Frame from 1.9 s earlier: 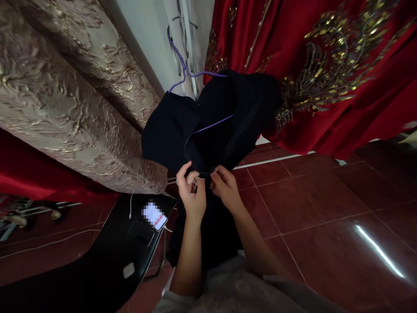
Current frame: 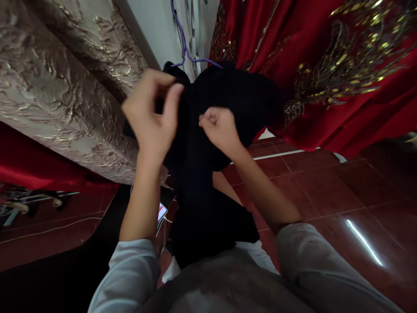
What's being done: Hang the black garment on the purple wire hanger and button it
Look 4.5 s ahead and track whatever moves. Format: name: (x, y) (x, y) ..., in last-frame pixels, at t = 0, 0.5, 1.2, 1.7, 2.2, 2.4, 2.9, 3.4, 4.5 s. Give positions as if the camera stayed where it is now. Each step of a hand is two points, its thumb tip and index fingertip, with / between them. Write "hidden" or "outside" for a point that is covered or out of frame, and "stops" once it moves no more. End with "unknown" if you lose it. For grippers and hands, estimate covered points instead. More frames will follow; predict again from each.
black garment: (199, 161) (204, 176) (202, 194) (190, 181) (197, 183) (193, 180) (210, 152) (207, 144) (186, 144)
purple wire hanger: (189, 59) (189, 59) (189, 59) (189, 59) (189, 59) (196, 69) (184, 53) (182, 48) (221, 35)
left hand: (170, 82)/(169, 86) (178, 141)/(178, 148) (185, 165)/(181, 161) (148, 145)/(148, 141) (152, 151)/(152, 150) (145, 111)/(151, 88) (149, 77)/(144, 84) (155, 82)/(148, 100) unknown
right hand: (200, 117)/(207, 129) (210, 153)/(214, 161) (198, 129)/(205, 135) (217, 115)/(216, 117) (227, 109)/(229, 115) (219, 116)/(219, 123) (268, 60)/(259, 77) (331, 25)/(255, 67) (252, 100)/(263, 68)

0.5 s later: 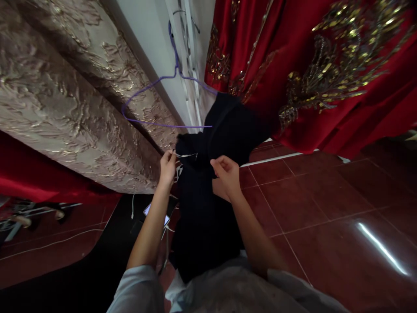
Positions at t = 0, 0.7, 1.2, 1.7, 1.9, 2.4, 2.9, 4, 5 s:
black garment: (205, 183) (204, 202) (192, 188) (199, 191) (195, 188) (209, 160) (206, 152) (186, 153) (188, 158)
purple wire hanger: (179, 87) (179, 87) (179, 87) (179, 87) (191, 86) (181, 73) (179, 68) (214, 54) (192, 67)
left hand: (178, 150)/(179, 157) (186, 172)/(183, 169) (150, 155)/(150, 150) (154, 160)/(154, 160) (147, 124)/(152, 103) (150, 94)/(146, 99) (156, 98)/(149, 114) unknown
right hand: (210, 160)/(214, 168) (198, 138)/(204, 143) (215, 124)/(214, 126) (224, 118)/(227, 123) (216, 125)/(217, 131) (258, 74)/(251, 88) (309, 44)/(246, 80) (247, 109)/(255, 80) (251, 112)/(247, 73)

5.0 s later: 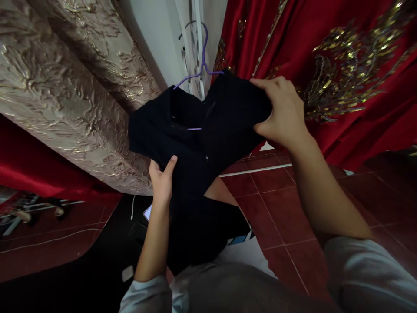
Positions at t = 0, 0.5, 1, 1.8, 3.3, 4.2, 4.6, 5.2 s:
black garment: (192, 161) (198, 161) (201, 156) (195, 156) (192, 162) (201, 195) (195, 190) (202, 153)
purple wire hanger: (202, 76) (205, 88) (205, 88) (205, 88) (205, 88) (205, 88) (205, 88) (215, 75)
left hand: (176, 157)/(168, 150) (184, 177)/(176, 170) (209, 186)/(212, 181) (207, 182)/(210, 179) (152, 101)/(155, 107) unknown
right hand: (255, 121)/(253, 85) (211, 164)/(217, 166) (212, 177)/(214, 185) (208, 176)/(212, 186) (206, 148)/(211, 153) (205, 157)/(207, 158) (197, 138)/(198, 146) (255, 114)/(267, 125)

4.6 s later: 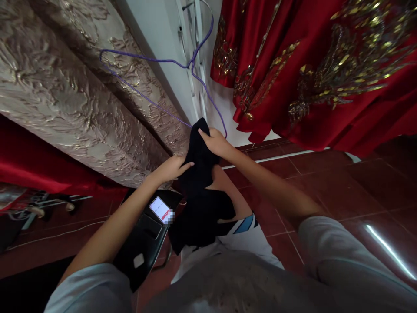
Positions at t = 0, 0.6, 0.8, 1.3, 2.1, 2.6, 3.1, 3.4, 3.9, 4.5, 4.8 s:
black garment: (199, 183) (204, 144) (212, 150) (210, 151) (199, 151) (220, 138) (214, 133) (214, 127) (227, 103) (261, 134) (251, 165)
purple wire hanger: (186, 76) (215, 57) (216, 73) (216, 75) (210, 78) (206, 60) (208, 69) (215, 52) outside hidden (245, 4)
left hand: (192, 164)/(189, 168) (154, 122)/(158, 125) (164, 134)/(164, 139) (153, 134)/(158, 131) (165, 90)/(167, 87) (166, 93)/(170, 90) (165, 104)/(164, 98) (148, 101)/(139, 90) (201, 186)/(191, 165) (268, 286)/(276, 275) (211, 173)/(219, 158)
right hand: (198, 129)/(199, 138) (260, 100)/(273, 111) (259, 104)/(274, 113) (256, 110)/(269, 118) (244, 117)/(255, 126) (282, 77)/(279, 87) unknown

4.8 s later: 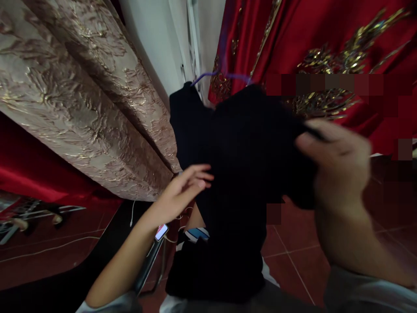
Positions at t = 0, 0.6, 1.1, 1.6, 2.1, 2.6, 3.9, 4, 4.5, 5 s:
black garment: (238, 178) (212, 216) (196, 170) (206, 172) (198, 168) (203, 167) (206, 189) (208, 194) (206, 222) (203, 207)
purple wire hanger: (223, 75) (187, 163) (181, 76) (192, 104) stops
left hand: (205, 185)/(212, 172) (171, 192)/(183, 178) (174, 160)/(175, 144) (198, 173)/(202, 164) (208, 189)/(212, 186) (209, 190)/(208, 185) (176, 154)/(178, 157) (182, 159)/(182, 163) (199, 163)/(204, 164) (188, 180)/(179, 177)
right hand: (288, 144)/(285, 140) (228, 154)/(226, 150) (243, 86)/(245, 94) (263, 123)/(272, 114) (216, 177)/(212, 189) (211, 183)/(210, 193) (208, 170)/(209, 177) (222, 173)/(222, 182) (203, 165)/(203, 166) (211, 131)/(216, 138)

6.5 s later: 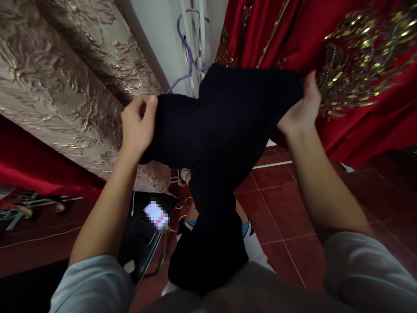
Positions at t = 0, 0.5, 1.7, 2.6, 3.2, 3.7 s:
black garment: (215, 161) (221, 157) (207, 208) (205, 169) (202, 168) (207, 163)
purple wire hanger: (192, 71) (178, 69) (177, 139) (205, 74) (207, 82) (207, 82)
left hand: (158, 99)/(156, 114) (163, 104)/(163, 105) (193, 123)/(186, 137) (184, 158)/(173, 147) (184, 174)/(167, 163) (220, 186)/(219, 178)

